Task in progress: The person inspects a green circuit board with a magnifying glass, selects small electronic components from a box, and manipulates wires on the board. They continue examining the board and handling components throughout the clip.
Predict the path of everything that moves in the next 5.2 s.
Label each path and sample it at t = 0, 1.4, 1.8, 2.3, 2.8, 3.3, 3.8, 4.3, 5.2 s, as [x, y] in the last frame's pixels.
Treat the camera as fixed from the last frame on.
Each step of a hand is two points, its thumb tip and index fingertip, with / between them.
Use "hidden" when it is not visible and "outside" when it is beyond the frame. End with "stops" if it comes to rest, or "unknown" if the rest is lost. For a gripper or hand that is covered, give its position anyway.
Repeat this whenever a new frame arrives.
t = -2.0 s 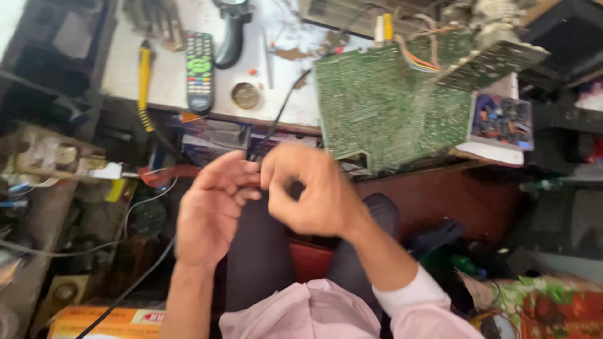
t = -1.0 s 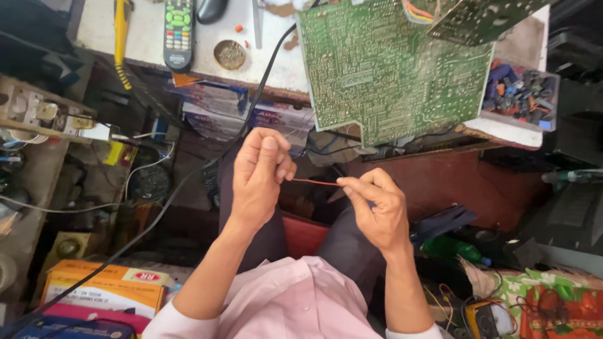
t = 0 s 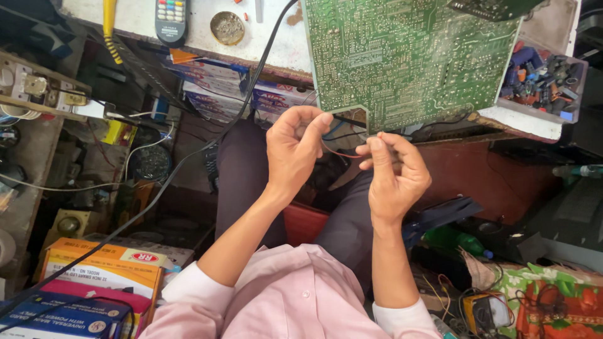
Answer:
left hand: [326, 117]/[324, 119] [334, 98]/[332, 86] [334, 97]/[334, 87] [337, 98]/[336, 89] [329, 104]/[327, 94] [324, 102]/[319, 100] [328, 111]/[324, 107] [332, 105]/[328, 104] [334, 105]/[329, 104]
right hand: [378, 140]/[380, 134] [369, 132]/[379, 116] [369, 130]/[380, 112] [367, 133]/[376, 117] [367, 137]/[377, 121] [362, 139]/[370, 129] stops

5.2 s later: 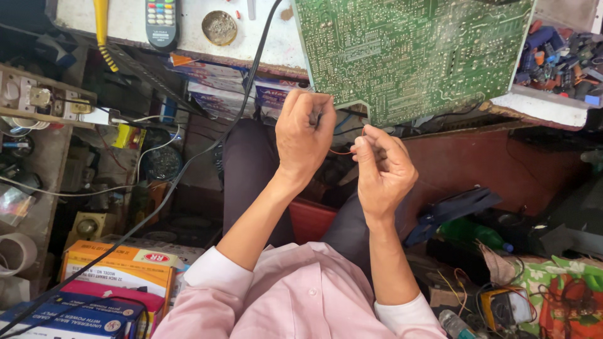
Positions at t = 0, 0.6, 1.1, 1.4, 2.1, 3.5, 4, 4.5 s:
short red wire: [342, 153] [344, 152] [348, 147] [356, 137] [366, 149] [346, 117] [347, 121] [351, 107]
left hand: [330, 102]/[324, 101] [335, 100]/[330, 98] [335, 101]/[330, 98] [334, 100]/[330, 100] [333, 133]/[337, 128] [314, 91]/[311, 83] stops
right hand: [360, 139]/[367, 128] [362, 139]/[369, 127] [370, 129]/[389, 108] [382, 111]/[391, 95] [409, 93]/[418, 81] [381, 99]/[389, 94] [381, 101]/[389, 95] [390, 72]/[399, 64]

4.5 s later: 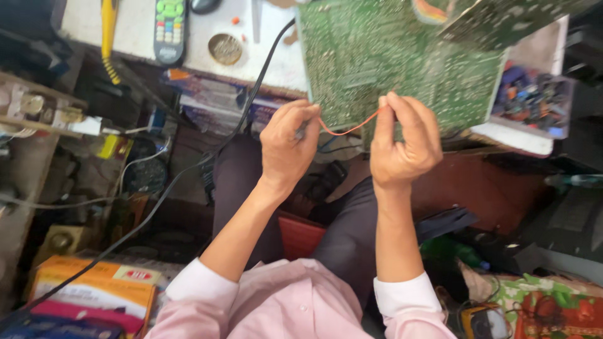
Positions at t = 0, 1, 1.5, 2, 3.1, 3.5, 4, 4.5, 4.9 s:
short red wire: [348, 131] [358, 78] [361, 72] [362, 71] [364, 69] stops
left hand: [315, 116]/[314, 109] [325, 110]/[323, 108] [328, 108]/[326, 106] stops
right hand: [385, 101]/[394, 95] [391, 21]/[399, 14] [394, 16]/[402, 9] stops

